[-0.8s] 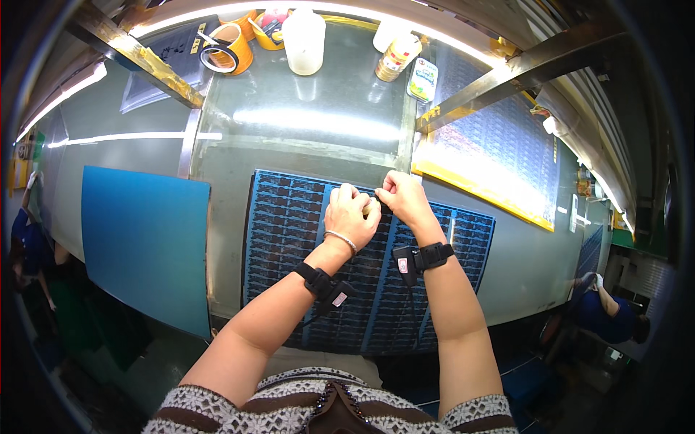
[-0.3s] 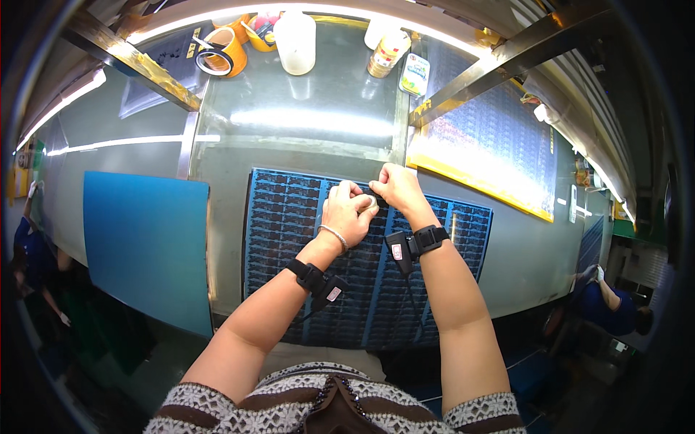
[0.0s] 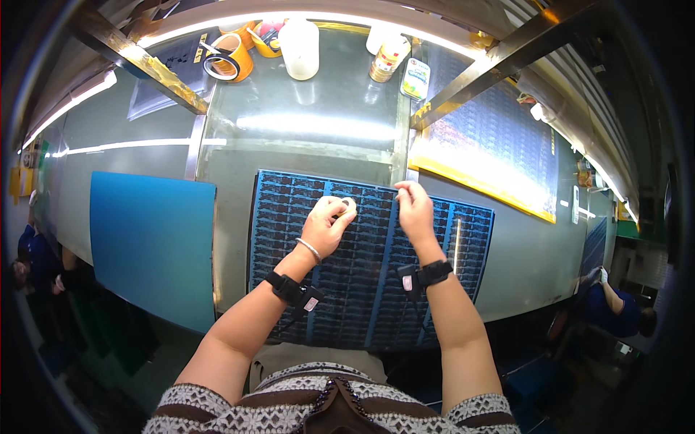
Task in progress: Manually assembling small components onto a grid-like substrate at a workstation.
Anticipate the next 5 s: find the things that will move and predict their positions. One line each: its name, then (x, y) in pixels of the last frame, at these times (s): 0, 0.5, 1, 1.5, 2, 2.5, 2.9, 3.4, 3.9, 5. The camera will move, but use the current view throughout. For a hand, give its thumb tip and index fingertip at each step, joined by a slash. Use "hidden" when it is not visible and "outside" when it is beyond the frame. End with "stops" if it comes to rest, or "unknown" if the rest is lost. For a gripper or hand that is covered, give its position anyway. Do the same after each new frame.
blue panel with circuit-pattern film: (367, 264) (367, 264) (367, 264) (367, 264) (371, 259) (371, 255) (371, 255) (376, 254) (396, 299) (276, 343)
blue panel: (151, 245) (151, 245) (151, 245) (151, 245) (151, 245) (151, 245) (151, 245) (151, 245) (151, 245) (164, 225)
small tape roll: (346, 207) (334, 207) (252, 249) (224, 312) (228, 303) (227, 304) (217, 306) (230, 295) (158, 296) hidden
left hand: (351, 214)/(349, 213) (342, 214)/(337, 215) (256, 257)/(258, 251) (237, 317)/(227, 312) (245, 303)/(234, 305) (239, 301)/(231, 305) (229, 303)/(221, 305) (241, 294)/(234, 296) (170, 298)/(162, 290) (176, 302)/(186, 295)
right hand: (399, 191)/(396, 187) (376, 220)/(374, 193) (415, 345)/(410, 342) (381, 354)/(380, 351) (382, 326)/(377, 329) (372, 338)/(369, 337) (364, 356)/(364, 351) (391, 337)/(393, 325) (419, 355)/(423, 347) (416, 179)/(421, 170)

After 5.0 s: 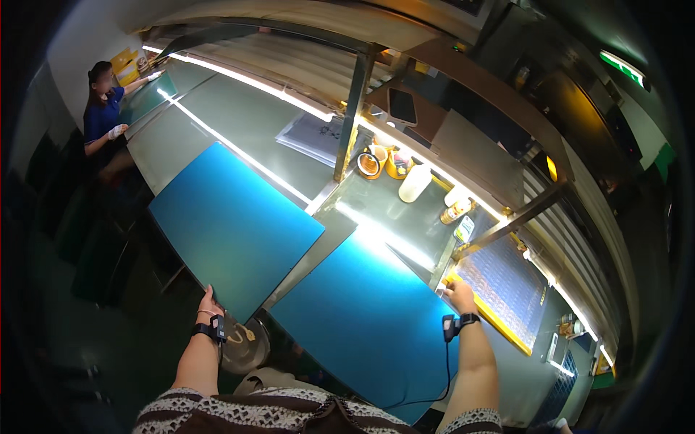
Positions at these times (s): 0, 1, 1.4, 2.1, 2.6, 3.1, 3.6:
blue panel: (236, 228) (249, 194) (225, 231) (226, 230) (226, 244) (234, 232) (245, 228)
clear film with black circuit pattern: hidden hidden (216, 230) (225, 230) (203, 198) (189, 147) (201, 142)
left hand: (208, 282)/(218, 285) (146, 297)/(159, 297) (162, 261)/(187, 246) (198, 278)/(213, 274) (198, 274)/(206, 274) (205, 267)/(206, 263) (210, 260)/(211, 258)
right hand: (443, 293)/(447, 289) (292, 233)/(290, 219) (271, 264)/(237, 265) (240, 333)/(230, 315) (228, 219)/(231, 224) (217, 145)/(214, 146) (233, 157)/(232, 146)

